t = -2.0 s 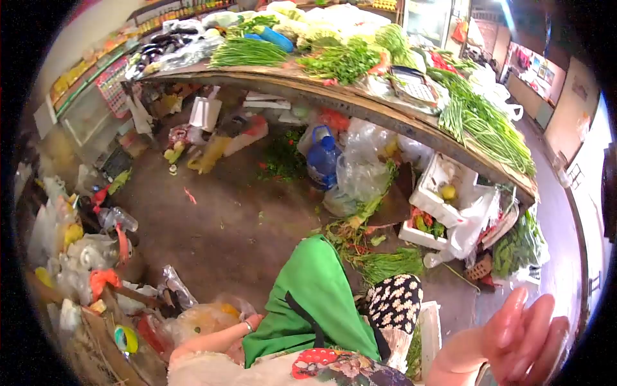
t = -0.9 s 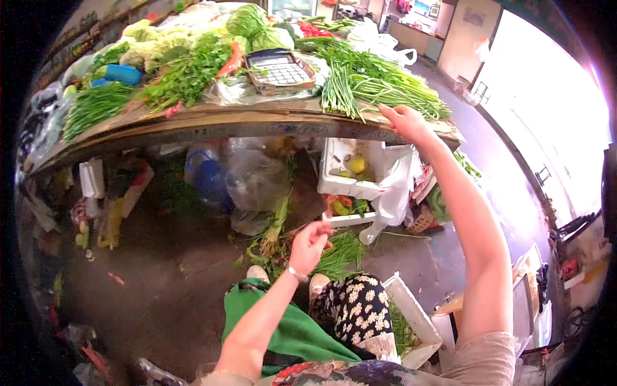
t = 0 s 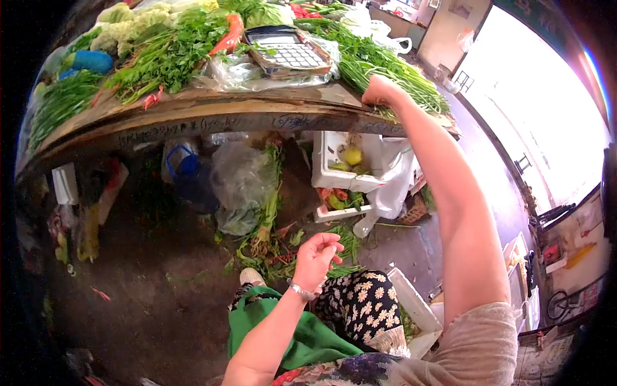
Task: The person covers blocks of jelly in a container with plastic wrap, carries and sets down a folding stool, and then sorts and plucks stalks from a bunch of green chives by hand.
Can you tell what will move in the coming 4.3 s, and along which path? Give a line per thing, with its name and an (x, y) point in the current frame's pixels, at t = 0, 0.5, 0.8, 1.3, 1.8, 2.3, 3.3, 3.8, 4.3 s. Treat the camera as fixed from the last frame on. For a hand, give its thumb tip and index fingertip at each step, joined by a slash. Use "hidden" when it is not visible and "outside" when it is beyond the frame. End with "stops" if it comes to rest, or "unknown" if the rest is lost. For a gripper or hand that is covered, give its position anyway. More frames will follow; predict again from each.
bunch of green chives: (362, 73) (403, 177) (390, 243) (364, 235) (367, 238) (353, 233) stops
left hand: (334, 246)/(338, 239) (354, 241)/(356, 231) (374, 264)/(377, 249) (371, 286)/(370, 262) (363, 281)/(361, 273) (353, 260)/(351, 258) (354, 258)/(349, 261) (357, 262)/(351, 266) (354, 262)/(349, 261)
right hand: (365, 103)/(373, 98) (394, 204)/(392, 193) (368, 262)/(373, 247) (357, 268)/(356, 250) (365, 262)/(362, 256) (372, 258)/(369, 255) (382, 253)/(385, 249) (385, 246)/(387, 237) (391, 247)/(396, 240)

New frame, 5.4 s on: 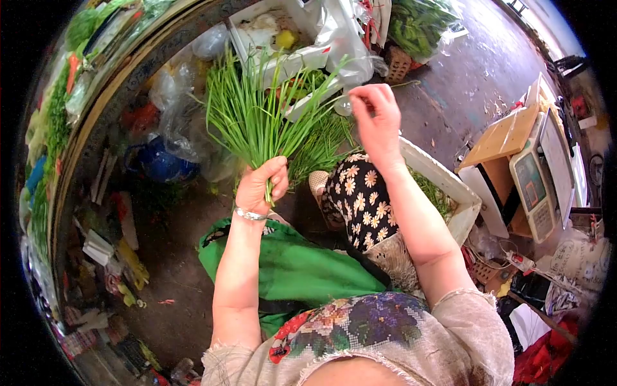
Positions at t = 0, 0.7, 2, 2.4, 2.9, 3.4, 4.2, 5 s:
bunch of green chives: (259, 124) (264, 123) (280, 124) (269, 126) (272, 121) (274, 124) (277, 125) (266, 124)
left hand: (280, 158)/(276, 170) (287, 161)/(285, 156) (299, 166)/(294, 172) (295, 167)/(293, 165) (302, 169)/(295, 167) (301, 169)/(298, 166) (301, 166)/(297, 164) (292, 158)/(289, 156)
right hand: (356, 100)/(356, 95) (337, 105)/(338, 97) (380, 108)/(376, 109) (376, 124)/(378, 106) (287, 135)/(279, 122) (311, 120)/(310, 109) (340, 109)/(340, 103) (328, 130)/(321, 127)

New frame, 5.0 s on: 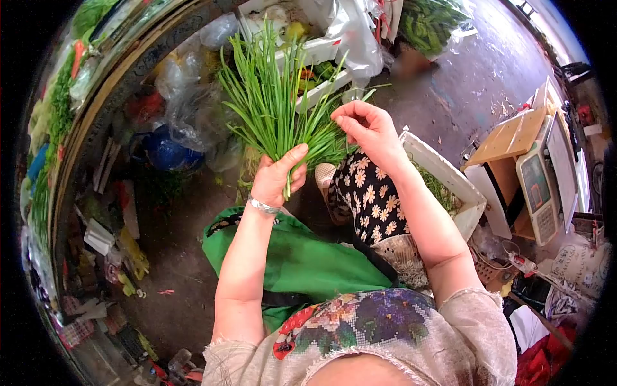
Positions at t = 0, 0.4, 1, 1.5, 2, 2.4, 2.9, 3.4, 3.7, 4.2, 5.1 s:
bunch of green chives: (278, 112) (285, 111) (288, 108) (294, 111) (294, 110) (298, 113) (301, 115) (303, 115) stops
left hand: (303, 148)/(300, 145) (309, 152)/(306, 148) (313, 151)/(309, 149) (314, 157)/(311, 157) (315, 158)/(310, 155) (318, 156)/(313, 157) (321, 159)/(314, 154) (320, 161)/(315, 157) (322, 164)/(317, 159) (321, 162)/(316, 160) (321, 157)/(316, 156)
right hand: (341, 120)/(334, 117) (341, 112)/(334, 89) (339, 112)/(341, 109) (374, 96)/(367, 75) (353, 116)/(346, 108) (376, 90)/(371, 90) (337, 115)/(339, 107) (377, 90)/(376, 82) (349, 99)/(345, 91) (382, 90)/(381, 84) (387, 99)/(386, 80)

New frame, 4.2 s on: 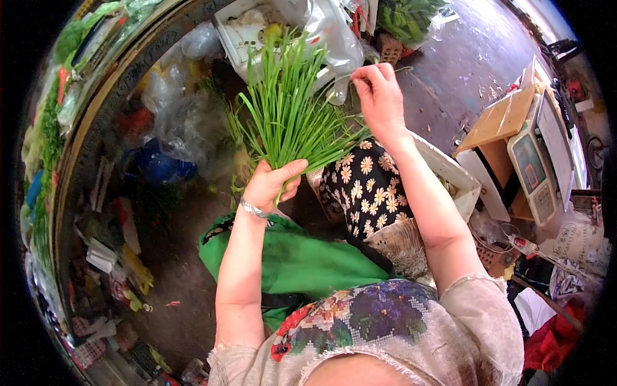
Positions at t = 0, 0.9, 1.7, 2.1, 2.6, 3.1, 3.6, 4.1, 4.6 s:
bunch of green chives: (288, 118) (286, 118) (276, 110) (269, 117) (280, 112) stops
left hand: (304, 162)/(299, 161) (303, 157)/(299, 157) (292, 143)/(295, 145) (290, 146)/(287, 148) (299, 151)/(293, 153) (304, 153)/(296, 152) (305, 156)/(298, 153) (295, 148)/(292, 151) (303, 150)/(299, 155)
right hand: (359, 84)/(358, 78) (365, 92)/(363, 74) (305, 128)/(302, 119) (337, 105)/(334, 102) (365, 89)/(359, 76) (350, 98)/(347, 92) (316, 109)/(321, 112) (362, 84)/(361, 78) (306, 108)/(311, 99)

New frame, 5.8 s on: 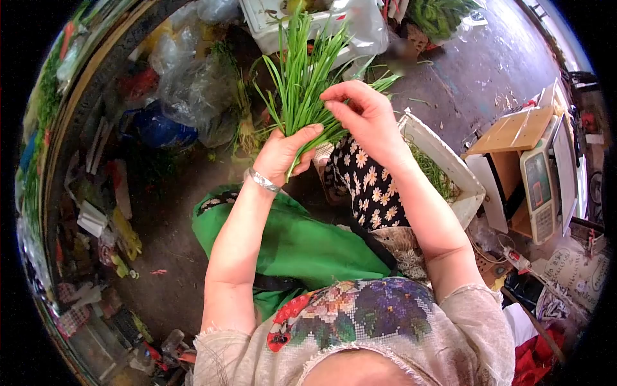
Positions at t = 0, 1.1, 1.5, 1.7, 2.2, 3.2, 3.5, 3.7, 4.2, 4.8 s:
left hand: (320, 126)/(315, 129) (320, 127)/(313, 130) (323, 133)/(318, 133) (326, 132)/(321, 133) (325, 127)/(320, 125) (320, 130)/(316, 128) (322, 134)/(324, 133) (324, 136)/(325, 135) (323, 131)/(320, 136) (330, 138)/(323, 146)
right hand: (331, 106)/(329, 97) (358, 90)/(360, 86) (335, 92)/(335, 81) (334, 95)/(337, 89) (330, 114)/(333, 113) (337, 104)/(334, 92) (328, 104)/(326, 91) (326, 105)/(327, 91) (349, 89)/(352, 80) (330, 101)/(332, 95)

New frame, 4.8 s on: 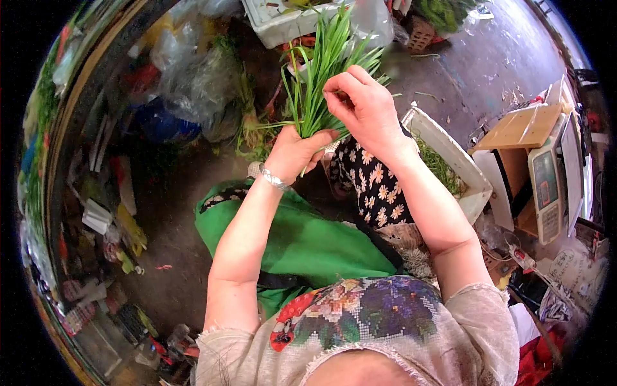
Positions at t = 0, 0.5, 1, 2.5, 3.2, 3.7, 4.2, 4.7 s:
bunch of green chives: (318, 87) (305, 81) (306, 73) (323, 80) (307, 77) stops
left hand: (333, 135)/(327, 142) (310, 112)/(307, 118) (311, 121)/(308, 121) (325, 135)/(319, 128) (314, 117)/(309, 121) (318, 120)/(312, 121) stops
right hand: (333, 96)/(335, 90) (430, 53)/(430, 47) (418, 56)/(414, 50) (388, 36)/(388, 27) (440, 61)/(439, 50) (369, 67)/(370, 61) (378, 60)/(374, 45) (374, 62)/(371, 58)

